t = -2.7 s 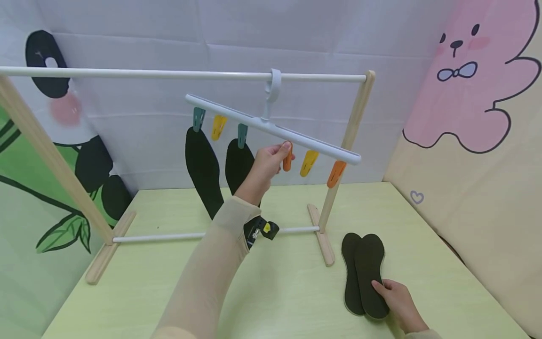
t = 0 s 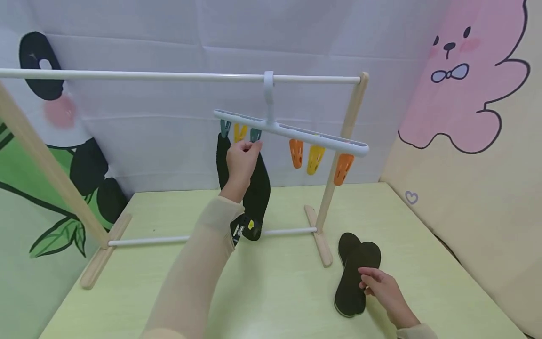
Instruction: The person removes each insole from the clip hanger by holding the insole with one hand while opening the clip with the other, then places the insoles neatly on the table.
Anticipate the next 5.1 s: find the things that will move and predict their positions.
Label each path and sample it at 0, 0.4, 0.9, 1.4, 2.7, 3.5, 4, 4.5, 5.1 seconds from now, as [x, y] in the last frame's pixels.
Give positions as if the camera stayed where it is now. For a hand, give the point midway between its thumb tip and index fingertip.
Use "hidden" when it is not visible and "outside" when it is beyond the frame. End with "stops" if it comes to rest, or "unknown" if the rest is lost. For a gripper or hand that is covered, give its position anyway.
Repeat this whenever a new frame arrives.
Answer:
white clip hanger with colored pegs: [273, 128] [272, 129] [271, 131] [275, 131] [277, 129] [282, 131] [283, 130] [284, 130] [293, 128]
large black insole: [257, 191] [262, 192] [266, 203] [284, 211] [286, 216] [285, 219] stops
left hand: [254, 146] [252, 139] [254, 143] [259, 146] [263, 141] stops
right hand: [352, 273] [348, 272] [342, 268] [305, 241] [289, 247] [285, 248] stops

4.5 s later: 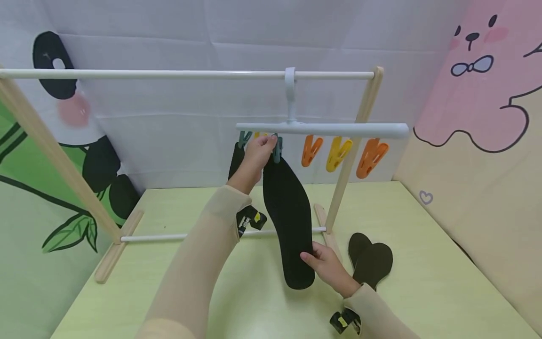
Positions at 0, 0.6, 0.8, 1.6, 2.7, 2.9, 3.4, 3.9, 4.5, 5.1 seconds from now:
white clip hanger with colored pegs: [293, 128] [303, 127] stops
large black insole: [290, 218] [290, 221] [292, 221] [294, 222] [295, 222] [295, 222] [297, 224] stops

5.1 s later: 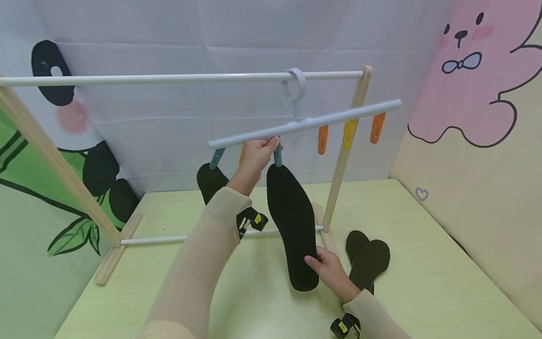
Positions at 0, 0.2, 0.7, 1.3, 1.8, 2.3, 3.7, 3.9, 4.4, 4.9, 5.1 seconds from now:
large black insole: [294, 224] [294, 225] [295, 225] [297, 225] [300, 225] [301, 226] [308, 225] [309, 225] [312, 227] [318, 231] [321, 230]
right hand: [296, 252] [296, 253] [298, 252] [300, 252] [302, 252] [303, 254] [308, 253] [310, 253] [312, 255] [317, 258] [320, 259]

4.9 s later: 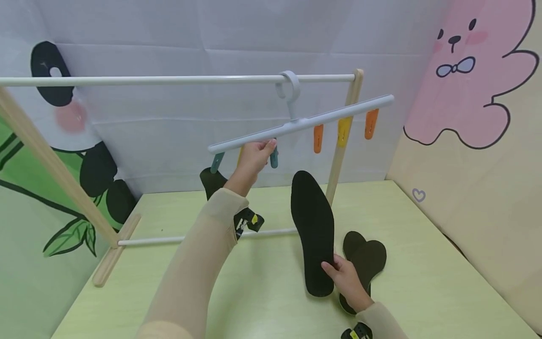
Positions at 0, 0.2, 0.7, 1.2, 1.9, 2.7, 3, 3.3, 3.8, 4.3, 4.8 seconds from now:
large black insole: [314, 232] [317, 231] [321, 229] [336, 231] [343, 232] [352, 233] [357, 233] [357, 232] [363, 233] [368, 235] [374, 236]
left hand: [269, 145] [270, 144] [268, 143] [267, 142] [268, 142] [269, 143] [267, 142] [262, 139] stops
right hand: [313, 259] [316, 259] [320, 259] [332, 260] [339, 260] [346, 263] [350, 264] [351, 262] [356, 262] [360, 264] [366, 264]

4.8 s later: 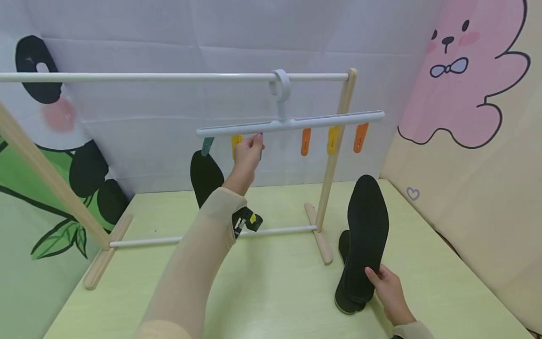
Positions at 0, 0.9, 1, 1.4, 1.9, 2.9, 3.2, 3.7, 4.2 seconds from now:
large black insole: [367, 236] [375, 242] [375, 242] [379, 243] [379, 243] [379, 249] [379, 253] [379, 258] [376, 261]
right hand: [358, 264] [366, 269] [366, 269] [370, 267] [371, 264] [372, 270] [371, 272] [370, 275] [369, 277]

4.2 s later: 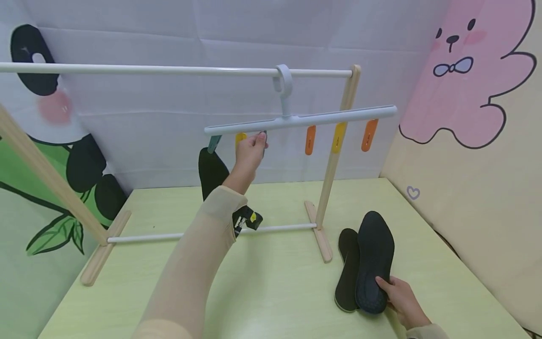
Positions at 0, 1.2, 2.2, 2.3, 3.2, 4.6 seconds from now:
left hand: [259, 139] [262, 137] [256, 133] [255, 133] [204, 133] [239, 138]
right hand: [366, 277] [369, 278] [379, 267] unknown

